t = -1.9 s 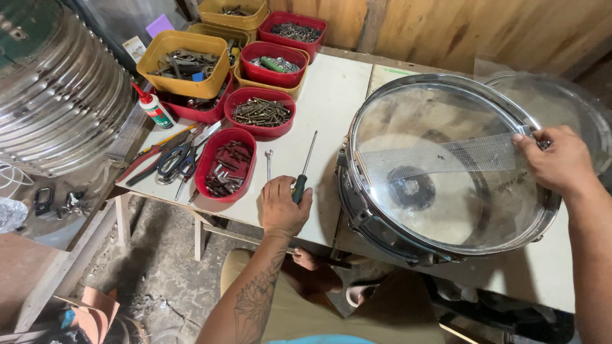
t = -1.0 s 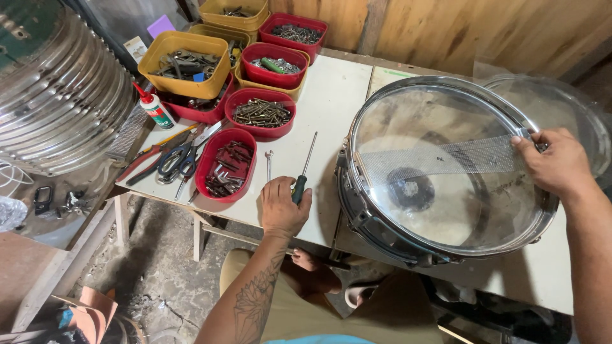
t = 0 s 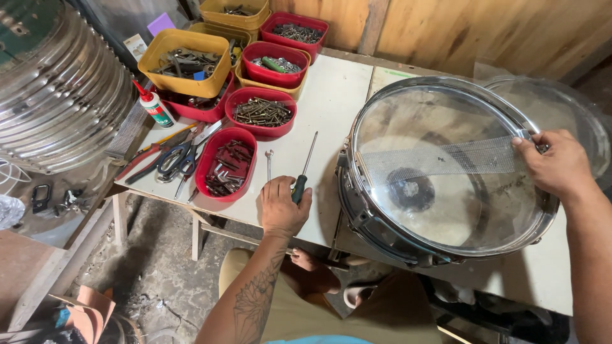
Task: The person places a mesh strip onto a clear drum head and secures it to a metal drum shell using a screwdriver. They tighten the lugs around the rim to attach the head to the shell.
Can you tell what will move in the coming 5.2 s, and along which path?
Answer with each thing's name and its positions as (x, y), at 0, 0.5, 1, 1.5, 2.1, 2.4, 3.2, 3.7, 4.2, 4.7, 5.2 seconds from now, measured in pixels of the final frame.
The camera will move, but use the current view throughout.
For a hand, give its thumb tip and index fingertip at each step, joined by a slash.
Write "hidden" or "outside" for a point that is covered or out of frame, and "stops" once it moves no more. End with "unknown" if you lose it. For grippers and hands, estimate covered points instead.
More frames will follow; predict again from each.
clear drum head with chrome hoop and mesh strip: (452, 166) (452, 166) (453, 165) (459, 163) (462, 161) (463, 160) (463, 159) (460, 160) (448, 159) (436, 162) (451, 162)
left hand: (309, 189)/(293, 179) (308, 189)/(293, 179) (308, 189)/(292, 179) (323, 194)/(311, 178) (346, 197)/(348, 169) (349, 193)/(348, 171) (346, 188)/(350, 171) (343, 189)/(353, 171) (341, 183)/(331, 165) (294, 242)/(286, 232) (401, 224)/(351, 199)
right hand: (516, 142)/(527, 148) (516, 141)/(527, 150) (516, 141)/(528, 147) (520, 140)/(533, 144) (523, 137)/(536, 150) (524, 137)/(537, 143) (523, 135)/(536, 149) (520, 133)/(533, 162) (516, 137)/(522, 143) (511, 136)/(514, 147) (517, 144)/(522, 152)

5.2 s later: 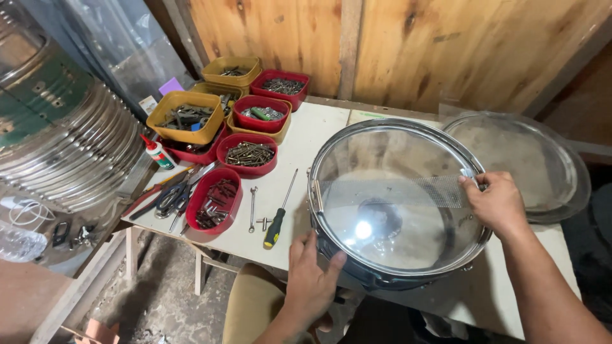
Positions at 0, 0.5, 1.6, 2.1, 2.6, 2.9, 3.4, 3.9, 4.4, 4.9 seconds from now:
clear drum head with chrome hoop and mesh strip: (399, 196) (395, 199) (414, 180) (370, 130) (266, 102) (234, 106) (250, 148) (248, 151) stops
left hand: (341, 253)/(310, 231) (321, 226)/(301, 192) (464, 212)/(462, 168) (381, 167)/(385, 108) (239, 89)/(241, 42) (180, 86)/(177, 58) (193, 145)/(193, 136) (190, 157)/(189, 142) (165, 166)/(149, 161) (283, 243)/(270, 235)
right hand: (463, 178)/(473, 185) (468, 206)/(477, 214) (496, 150)/(503, 156) (394, 61)/(403, 66) (280, 33)/(303, 14) (384, 170)/(388, 149) (418, 234)/(423, 221) (408, 235)/(413, 223) (407, 234)/(412, 223) (339, 230)/(344, 217)

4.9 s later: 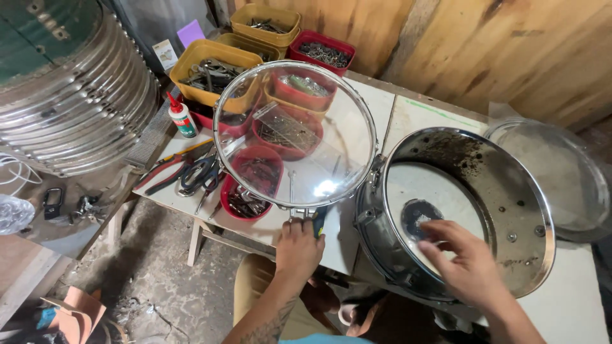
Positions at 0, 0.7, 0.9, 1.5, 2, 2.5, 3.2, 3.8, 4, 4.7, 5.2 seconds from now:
green and yellow screwdriver: (320, 215) (242, 247) (204, 231) (314, 125) (312, 133) (312, 132) stops
left hand: (322, 240)/(308, 230) (210, 264)/(211, 248) (164, 245)/(160, 230) (294, 99)/(279, 102) (290, 108)/(283, 116) (290, 105)/(287, 117) (290, 106)/(282, 104) (290, 106)/(282, 105) (291, 106)/(282, 105) (291, 106)/(287, 104) (291, 110)/(292, 99)
right hand: (420, 247)/(419, 230) (400, 148)/(405, 143) (388, 160)/(391, 159) (371, 198)/(380, 182) stops

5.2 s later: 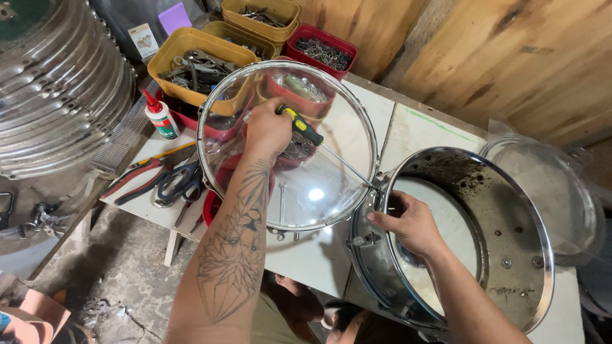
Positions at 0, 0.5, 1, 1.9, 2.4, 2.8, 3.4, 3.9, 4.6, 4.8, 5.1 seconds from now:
left hand: (290, 117)/(291, 103) (288, 115)/(287, 106) (291, 112)/(292, 106) (301, 141)/(305, 126) (304, 138)/(298, 130) (302, 135)/(298, 120) (306, 126)/(294, 122) (302, 119)/(284, 123) (300, 116)/(292, 116) (301, 116)/(286, 124) (303, 122)/(287, 127)

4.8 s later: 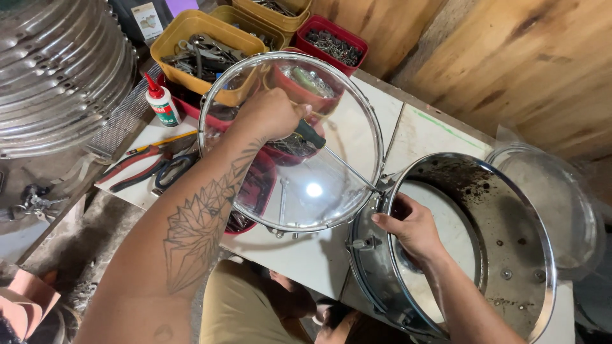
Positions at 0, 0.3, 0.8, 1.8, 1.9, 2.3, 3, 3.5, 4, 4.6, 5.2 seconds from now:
green and yellow screwdriver: (318, 141) (320, 137) (316, 144) (300, 139) (297, 139) (300, 140) (325, 145) (313, 141) (302, 135) (332, 147) (312, 144)
left hand: (309, 111)/(292, 119) (311, 118)/(294, 123) (305, 107)/(284, 116) (286, 111)/(272, 101) (284, 111)/(269, 104) (301, 112)/(265, 127) (331, 116)/(276, 129) (310, 112)/(275, 135) (284, 99)/(274, 107) (340, 113)/(297, 130) (306, 112)/(284, 108)
right hand: (372, 222)/(383, 201) (372, 221)/(383, 199) (374, 220)/(384, 200) (392, 213)/(377, 193) (389, 211)/(375, 193) (387, 208)/(375, 194) (385, 208)/(373, 193) (387, 208)/(375, 193) (387, 210)/(374, 193) (388, 210)/(375, 193) (392, 214)/(378, 195)

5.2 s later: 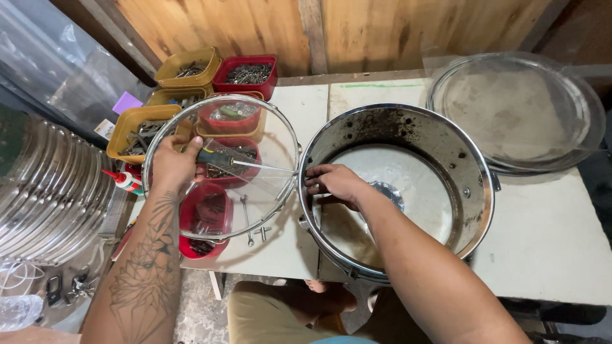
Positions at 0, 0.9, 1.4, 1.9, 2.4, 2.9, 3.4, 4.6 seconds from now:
green and yellow screwdriver: (228, 161) (228, 161) (230, 162) (188, 201) (230, 255) (238, 248) (240, 249) (232, 235)
metal drum shell: (396, 192) (396, 192) (397, 194) (393, 191) (357, 199) (356, 201) (355, 200) (369, 196)
left hand: (202, 141)/(193, 145) (212, 141)/(199, 157) (202, 141)/(199, 158) (145, 213)/(150, 213) (198, 269)/(208, 265) (208, 260)/(219, 258) (209, 263)/(219, 261) (207, 243)/(210, 241)
right hand: (317, 185)/(307, 175) (317, 185)/(306, 174) (321, 187)/(305, 175) (315, 187)/(312, 186) (301, 234)/(297, 209) (306, 240)/(304, 215) (305, 241)/(303, 214) (315, 206)/(310, 205)

